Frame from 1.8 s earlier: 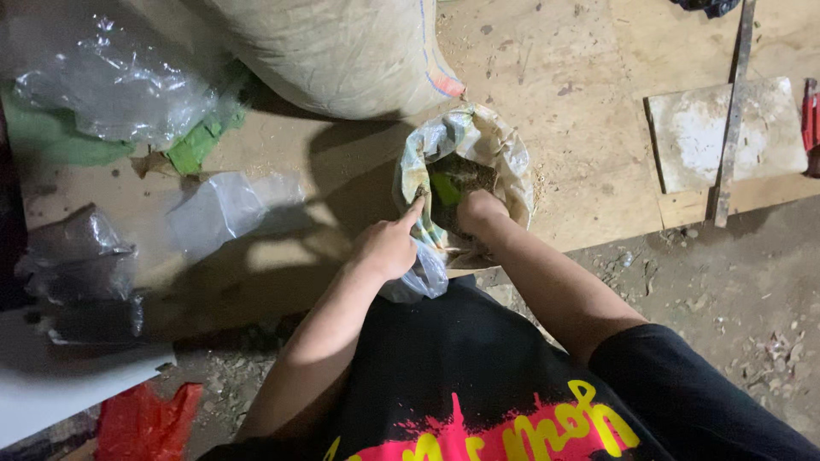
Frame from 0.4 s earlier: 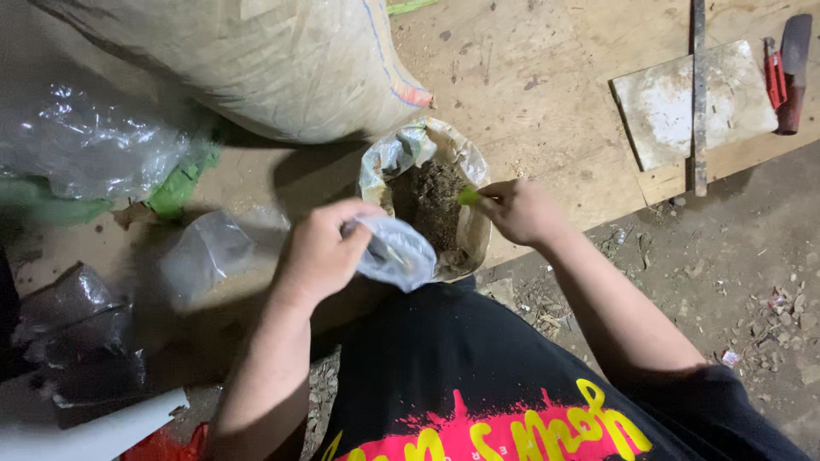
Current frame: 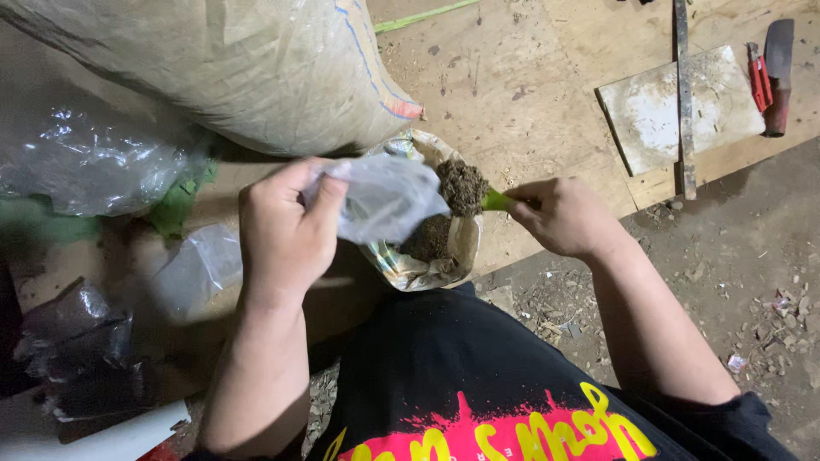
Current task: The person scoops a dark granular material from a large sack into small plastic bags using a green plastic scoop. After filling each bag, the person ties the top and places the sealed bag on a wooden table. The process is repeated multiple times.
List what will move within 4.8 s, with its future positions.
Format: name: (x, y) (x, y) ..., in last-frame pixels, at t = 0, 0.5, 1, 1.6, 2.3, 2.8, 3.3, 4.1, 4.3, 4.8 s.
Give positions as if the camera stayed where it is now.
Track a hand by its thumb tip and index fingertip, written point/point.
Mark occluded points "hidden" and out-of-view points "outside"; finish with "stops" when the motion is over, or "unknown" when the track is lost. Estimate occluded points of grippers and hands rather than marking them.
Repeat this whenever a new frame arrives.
green plastic scoop: (487, 197) (496, 231) (478, 232) (454, 211) (493, 216) hidden hidden (407, 229) (422, 233) (474, 242)
small clear plastic bag: (382, 197) (393, 184) (437, 206) (423, 199) (425, 193) (404, 199) (403, 201) (402, 197) (405, 193) (421, 200)
left hand: (341, 174)/(339, 170) (356, 170)/(359, 161) (414, 196)/(415, 186) (422, 220)/(422, 202) (394, 193)/(404, 186) (371, 193)/(376, 183) (369, 194)/(376, 188) (366, 184)/(369, 179) (370, 183)/(371, 178) (392, 190)/(390, 195)
right hand: (505, 206)/(504, 202) (519, 238)/(509, 231) (499, 236)/(497, 233) (471, 203)/(489, 233) (538, 236)/(524, 213) (431, 241)/(432, 238) (423, 248)/(418, 243) (421, 230)/(424, 223) (435, 237)/(436, 229) (497, 244)/(494, 241)

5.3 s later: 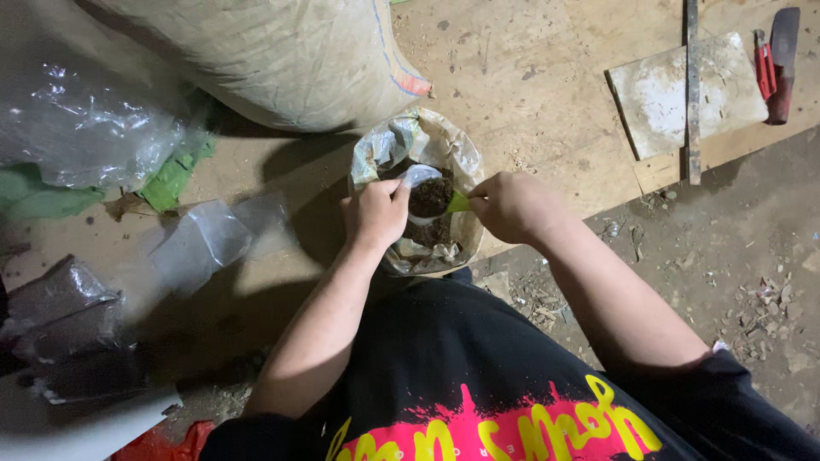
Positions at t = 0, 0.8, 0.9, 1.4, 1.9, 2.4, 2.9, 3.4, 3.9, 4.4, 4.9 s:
green plastic scoop: (456, 201) (431, 176) (439, 177) (427, 209) (407, 210) (390, 211) (411, 217) (411, 218) (451, 227) (445, 185) (416, 195)
small clear plastic bag: (422, 190) (417, 176) (417, 176) (397, 170) (383, 174) (384, 175) (380, 167) (390, 179) (392, 181) (404, 197) (401, 190)
left hand: (409, 180)/(408, 185) (396, 187)/(395, 173) (392, 182)/(393, 171) (368, 163)/(371, 155) (351, 168)/(355, 159) (352, 170)/(356, 159) (347, 170)/(351, 160) (357, 173)/(361, 162) (357, 171)/(360, 162) (377, 178)/(379, 182) (377, 180)/(377, 189)
right hand: (472, 200)/(468, 200) (469, 196)/(473, 187) (471, 193)/(476, 185) (444, 219)/(449, 223) (401, 213)/(402, 211) (400, 213)/(402, 201) (420, 218)/(428, 214) (421, 221)/(428, 218) (466, 229)/(472, 230) (457, 191)/(472, 188) (471, 214)/(457, 197)

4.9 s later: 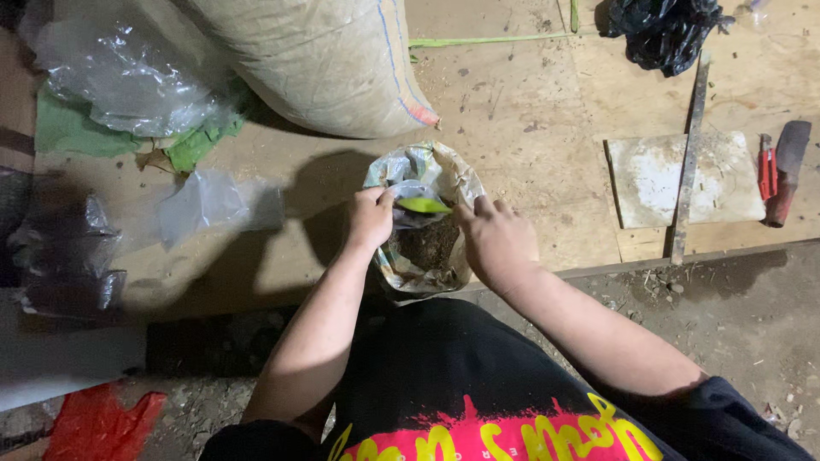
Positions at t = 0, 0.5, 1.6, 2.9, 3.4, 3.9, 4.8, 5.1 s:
green plastic scoop: (427, 205) (449, 236) (416, 229) (457, 203) (417, 203) (426, 242) (433, 163) (471, 160)
small clear plastic bag: (413, 205) (396, 190) (398, 186) (414, 212) (410, 202) (398, 184) (415, 197) (424, 206)
left hand: (393, 192)/(391, 201) (370, 179)/(375, 175) (375, 173)/(381, 169) (397, 182)/(396, 194) (390, 179)/(393, 189) (372, 159)/(382, 166) (403, 174)/(408, 175) (404, 198)/(402, 186)
right hand: (474, 230)/(464, 214) (486, 241)/(479, 242) (413, 234)/(416, 230) (473, 218)/(478, 213) (461, 234)/(445, 204) (463, 252)/(450, 250) (425, 201)/(440, 197) (454, 204)/(456, 200)

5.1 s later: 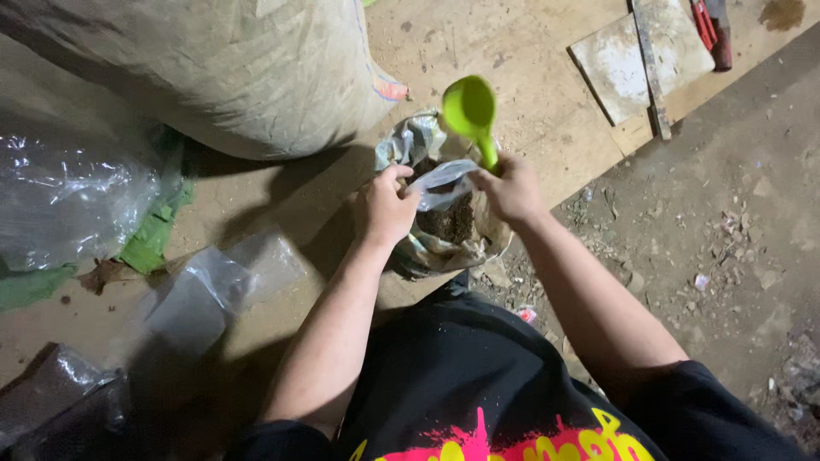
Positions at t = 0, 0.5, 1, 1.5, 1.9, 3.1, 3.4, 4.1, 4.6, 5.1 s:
green plastic scoop: (475, 118) (450, 130) (415, 176) (382, 184) (380, 197) (471, 155) (459, 166) (470, 158) hidden hidden
small clear plastic bag: (442, 184) (437, 198) (432, 227) (417, 226) (406, 225) (421, 204) (425, 189) (390, 173) (397, 180) (405, 183)
left hand: (420, 184)/(412, 172) (416, 178)/(415, 178) (411, 217)/(410, 220) (394, 216)/(385, 214) (383, 217)/(377, 217) (399, 189)/(395, 199) (399, 180)/(394, 179) (359, 175)/(360, 173) (366, 183)/(365, 182) (373, 181)/(374, 182)
right hand: (472, 171)/(471, 167) (457, 184)/(470, 179) (448, 200)/(444, 183) (408, 209)/(411, 198) (397, 198)/(391, 197) (504, 154)/(495, 154) (486, 176)/(468, 166) (510, 156)/(499, 152) (440, 222)/(437, 215) (437, 234)/(439, 230)

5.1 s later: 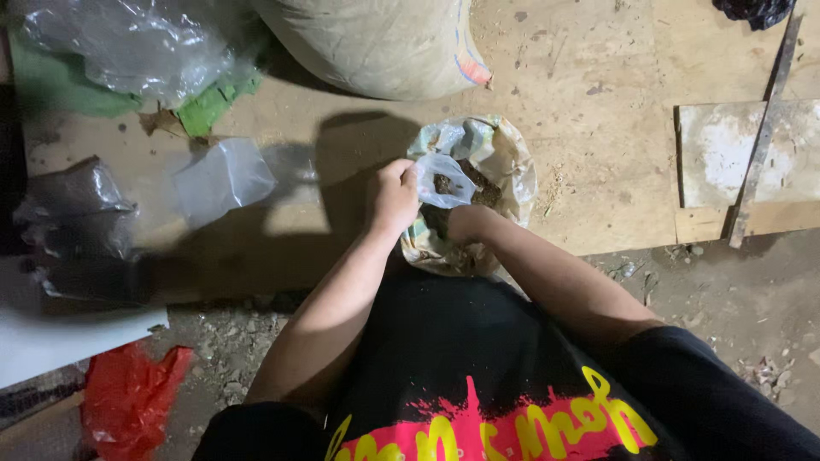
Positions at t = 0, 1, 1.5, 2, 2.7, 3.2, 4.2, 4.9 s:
green plastic scoop: hidden (448, 222) (486, 215) (480, 163) (473, 224) (463, 222) (445, 219) (492, 190)
small clear plastic bag: (443, 181) (440, 176) (436, 170) (438, 171) (423, 169) (429, 173) (432, 171) (426, 178)
left hand: (415, 166)/(416, 168) (409, 159)/(412, 157) (406, 156)/(408, 154) (408, 154)/(410, 157) (395, 144)/(394, 147) (404, 150)/(407, 154) (406, 148)/(407, 152) (408, 157)/(408, 159)
right hand: (456, 240)/(460, 239) (462, 233)/(471, 232) (515, 223)/(512, 220) (505, 178)/(499, 164) (517, 234)/(513, 233) (448, 222)/(450, 220) (456, 221)/(466, 224) (523, 198)/(524, 206)

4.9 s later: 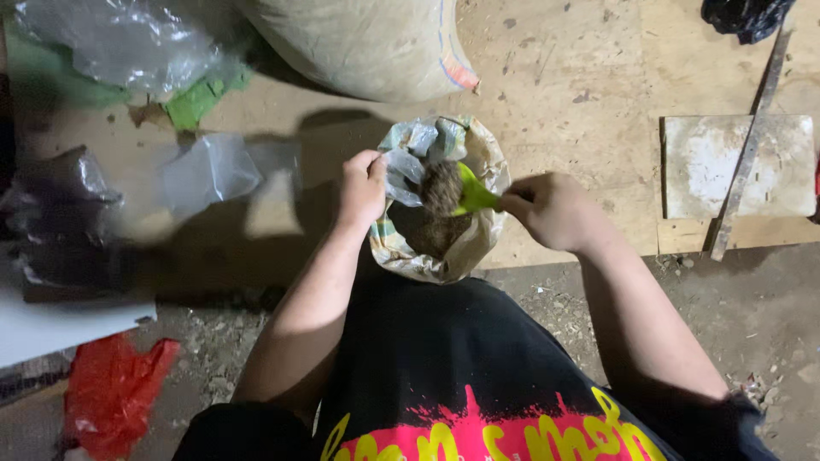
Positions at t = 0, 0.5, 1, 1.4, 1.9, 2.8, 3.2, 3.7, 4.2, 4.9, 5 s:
green plastic scoop: (468, 192) (423, 162) (435, 140) (440, 112) (478, 164) hidden hidden (425, 192) (420, 196) (429, 203) (436, 205)
small clear plastic bag: (404, 178) (407, 166) (411, 182) (418, 176) (423, 169) (432, 154) (431, 154) (425, 155) (417, 149) (411, 168) (413, 170)
left hand: (385, 157)/(386, 159) (380, 150)/(381, 147) (390, 160)/(385, 159) (400, 168)/(393, 166) (400, 152)/(400, 159) (404, 143)/(403, 149) (401, 141)/(403, 145) (396, 141)/(397, 146) (386, 136)/(385, 135) (381, 161)/(380, 161) (382, 160)/(381, 160)
right hand: (499, 201)/(501, 208) (469, 191)/(462, 173) (452, 193)/(450, 186) (449, 176)/(454, 178) (507, 195)/(512, 197) (447, 177)/(448, 175) (441, 222)/(449, 216) (436, 206)/(443, 209) (437, 203)/(445, 213) (438, 205)/(457, 212) (445, 205)/(465, 212)

